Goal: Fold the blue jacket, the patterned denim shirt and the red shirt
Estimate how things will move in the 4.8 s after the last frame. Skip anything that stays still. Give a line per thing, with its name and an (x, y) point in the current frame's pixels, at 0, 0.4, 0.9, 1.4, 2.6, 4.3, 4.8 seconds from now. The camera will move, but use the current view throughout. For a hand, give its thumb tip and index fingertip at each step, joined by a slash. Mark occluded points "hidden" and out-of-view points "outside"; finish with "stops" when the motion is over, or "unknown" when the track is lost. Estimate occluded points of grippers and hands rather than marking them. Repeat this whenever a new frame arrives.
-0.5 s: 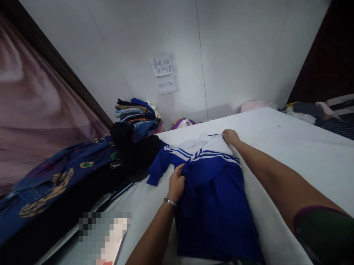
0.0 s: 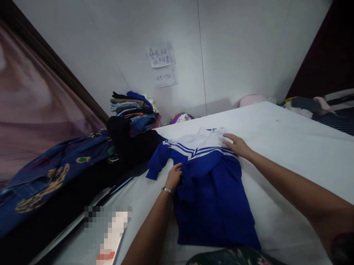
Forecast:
blue and white jacket with striped sleeves: (208, 180) (210, 182) (208, 180) (211, 182) (208, 181) (213, 187) (210, 188)
left hand: (184, 172)/(183, 163) (202, 175)/(199, 165) (180, 157)/(183, 156) (202, 170)/(204, 164) (166, 164)/(162, 163) (243, 239)/(244, 232) (246, 237)/(250, 233)
right hand: (224, 142)/(222, 136) (221, 170)/(218, 157) (218, 185)/(216, 171) (218, 187)/(214, 173) (222, 180)/(219, 170) (231, 158)/(229, 155) unknown

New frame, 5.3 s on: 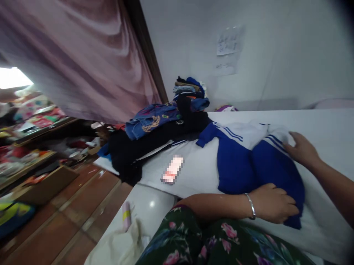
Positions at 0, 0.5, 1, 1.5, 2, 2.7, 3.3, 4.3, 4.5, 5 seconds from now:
blue and white jacket with striped sleeves: (256, 163) (251, 163) (253, 163) (254, 164) (253, 165) (252, 167) (253, 165) (256, 165) (264, 167) (267, 166)
left hand: (288, 215)/(289, 214) (286, 219)/(284, 213) (271, 208)/(275, 205) (277, 217)/(280, 204) (238, 158)/(236, 151) (202, 133)/(201, 133) (234, 103)/(229, 104) (225, 160)/(224, 152) (241, 161)/(242, 152) (250, 150)/(252, 151)
right hand: (282, 142)/(287, 133) (264, 143)/(267, 138) (265, 143)/(267, 138) (258, 153)/(261, 146) (260, 154)/(263, 146) (260, 153)/(262, 147) (240, 116)/(240, 109) (294, 67)/(285, 68) (319, 59)/(306, 61) (322, 67)/(313, 72)

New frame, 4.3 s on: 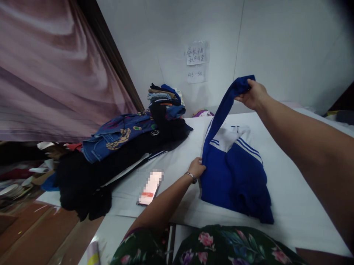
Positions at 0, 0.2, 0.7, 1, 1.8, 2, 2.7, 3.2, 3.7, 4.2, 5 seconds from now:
blue and white jacket with striped sleeves: (231, 169) (237, 170) (240, 169) (241, 168) (240, 168) (239, 169) (235, 170) (234, 170) (235, 170) (235, 171) (240, 168)
left hand: (205, 168)/(203, 160) (219, 167)/(218, 157) (225, 155)/(226, 156) (212, 149)/(220, 156) (224, 163)/(219, 153) (239, 179)/(235, 167) (256, 213)/(258, 193) (256, 214)/(260, 190) (253, 217)/(254, 194) (256, 213)/(255, 194) (239, 194)/(240, 180)
right hand: (247, 81)/(241, 82) (263, 76)/(254, 76) (265, 82)/(260, 86) (235, 146)/(227, 144) (226, 162)/(219, 154) (229, 159)/(227, 150) (253, 130)/(252, 133) (246, 126)/(246, 128) (245, 125)/(247, 127) (248, 129)/(249, 127) (252, 174)/(243, 166)

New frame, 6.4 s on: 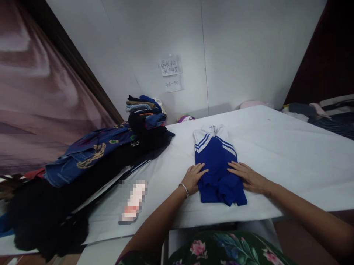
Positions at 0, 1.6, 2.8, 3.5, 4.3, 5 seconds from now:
blue and white jacket with striped sleeves: (217, 164) (207, 168) (209, 167) (209, 168) (213, 170) (214, 169)
left hand: (204, 183)/(208, 171) (188, 186)/(187, 177) (190, 162)/(185, 156) (191, 162)/(186, 156) (193, 191)/(193, 178) (181, 181)/(184, 177)
right hand: (237, 181)/(227, 170) (223, 135)/(228, 130) (233, 142)/(232, 144) (236, 144)/(236, 143) (261, 181)/(252, 173) (257, 175)/(249, 167)

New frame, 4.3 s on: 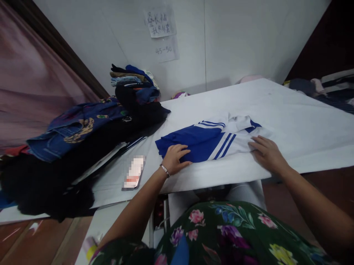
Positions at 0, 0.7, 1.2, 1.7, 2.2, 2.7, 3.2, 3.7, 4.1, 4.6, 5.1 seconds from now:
left hand: (190, 162)/(190, 151) (178, 154)/(181, 151) (179, 155)/(181, 151) (169, 163)/(175, 148) (161, 165)/(173, 154) (177, 152)/(179, 148) (185, 155)/(187, 152) (187, 153)/(184, 145) (183, 147)/(180, 141) (180, 148)/(176, 142) (179, 147)/(174, 142)
right hand: (254, 151)/(247, 145) (251, 146)/(244, 140) (251, 142)/(244, 136) (260, 141)/(251, 135) (264, 142)/(256, 141) (244, 144)/(240, 139) (235, 138)/(236, 141) (217, 156)/(211, 144) (213, 156)/(208, 143) (224, 146)/(219, 139) (251, 141)/(247, 139)

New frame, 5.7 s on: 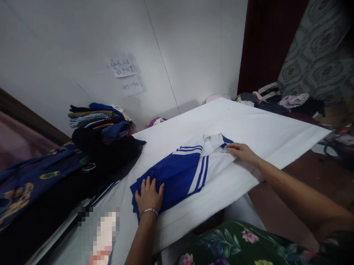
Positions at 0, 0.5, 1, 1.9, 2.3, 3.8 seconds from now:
right hand: (229, 149)/(226, 147) (226, 146)/(223, 147) (218, 149)/(214, 146) (222, 138)/(223, 136) (212, 136)/(210, 132) (195, 169)/(190, 162)

